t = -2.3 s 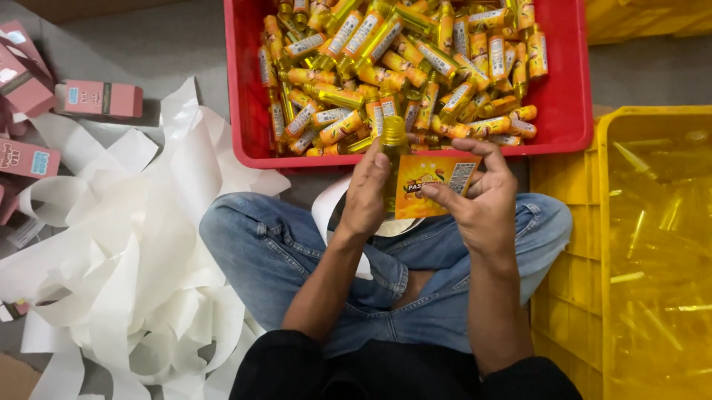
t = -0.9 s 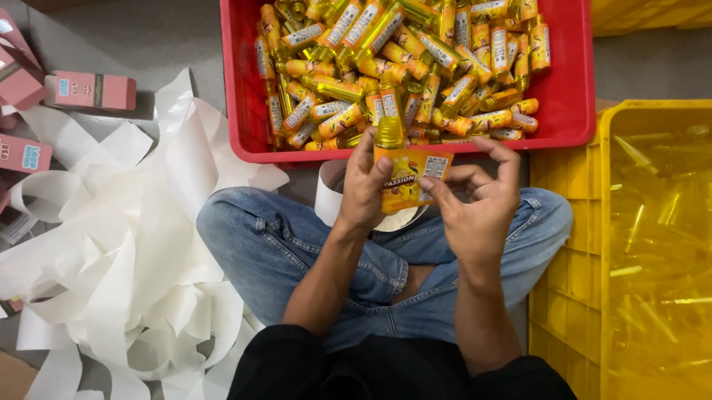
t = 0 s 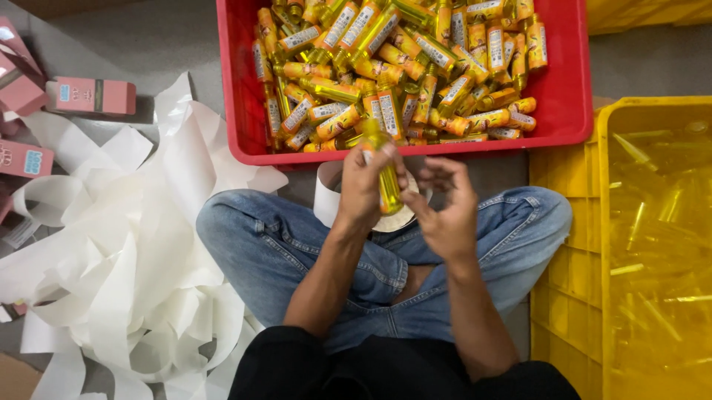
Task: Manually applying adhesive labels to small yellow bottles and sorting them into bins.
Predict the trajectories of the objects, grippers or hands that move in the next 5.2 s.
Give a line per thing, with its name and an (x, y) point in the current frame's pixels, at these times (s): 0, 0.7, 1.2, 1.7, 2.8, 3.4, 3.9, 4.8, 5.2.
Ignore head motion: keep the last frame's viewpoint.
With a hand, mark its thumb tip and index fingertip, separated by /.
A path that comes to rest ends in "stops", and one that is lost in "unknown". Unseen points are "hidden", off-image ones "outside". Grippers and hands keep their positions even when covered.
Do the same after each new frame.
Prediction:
small yellow bottle: hidden hidden hidden (381, 156) (435, 190) (349, 183) (351, 179) (347, 158) (365, 171)
orange printed adhesive label: hidden hidden hidden hidden hidden (393, 184) (399, 185) (413, 181) (467, 178)
label roll with white backing strip: (379, 201) (379, 201) (379, 201) (379, 201) (382, 202) (387, 212) (381, 210) (384, 207) (390, 215)
left hand: (393, 156)/(392, 144) (386, 170)/(409, 131) (402, 160)/(416, 134) (404, 159)/(407, 147) (431, 226)/(439, 180) (404, 175)/(372, 175) (392, 176)/(369, 172) (373, 161)/(360, 149) (402, 221)/(398, 162)
right hand: (400, 193)/(431, 161) (599, 225)/(615, 222) outside/(711, 226) (412, 185)/(420, 182) (473, 215)/(479, 219) (404, 174)/(425, 140) (407, 171)/(421, 142) (483, 163)/(483, 171) (489, 156)/(527, 89)

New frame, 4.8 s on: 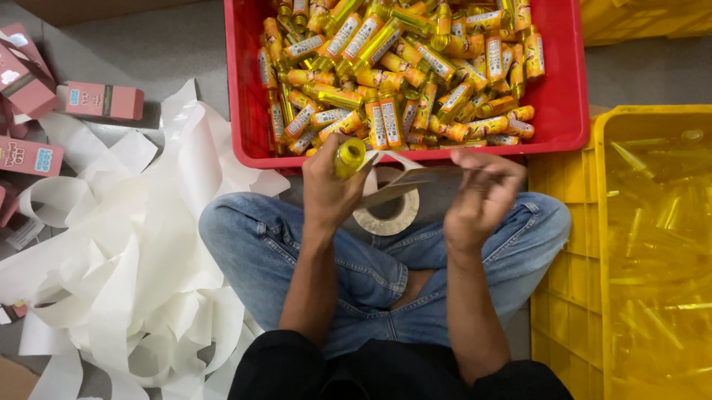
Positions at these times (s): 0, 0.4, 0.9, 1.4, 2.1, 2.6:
small yellow bottle: (349, 159) (367, 171) (377, 165) (392, 159) (392, 161) (390, 168)
orange printed adhesive label: (414, 182) (466, 179) (457, 155) (440, 180) (433, 179) (421, 183)
left hand: (374, 163)/(362, 151) (403, 221)/(399, 164) (414, 164)/(395, 153) (375, 148)/(406, 123) (380, 152)/(415, 123) (375, 164)/(399, 135)
right hand: (482, 165)/(481, 173) (487, 158)/(524, 93) (456, 149)/(504, 121) (439, 169)/(479, 137) (436, 170)/(475, 140) (425, 182)/(478, 146)

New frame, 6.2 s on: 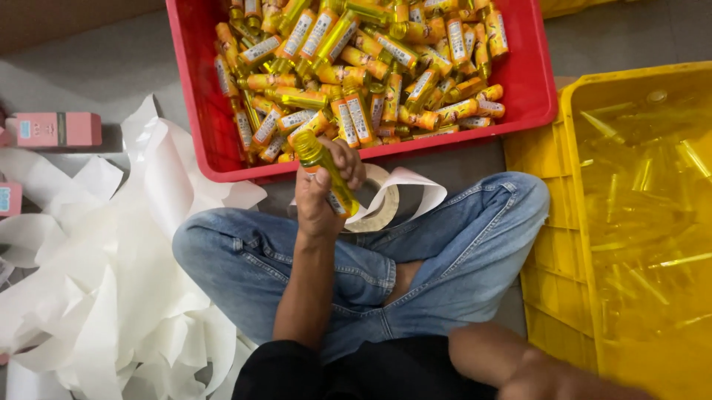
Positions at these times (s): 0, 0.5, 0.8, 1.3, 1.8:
small yellow bottle: (326, 174) (302, 161) (322, 151) (328, 145) (344, 134)
orange printed adhesive label: (332, 187) (310, 169) (325, 159) (330, 151) (341, 140)
left hand: (323, 170)/(338, 165) (294, 155)/(302, 137) (301, 136)/(330, 124) (307, 132)/(332, 110) (352, 139)/(342, 110)

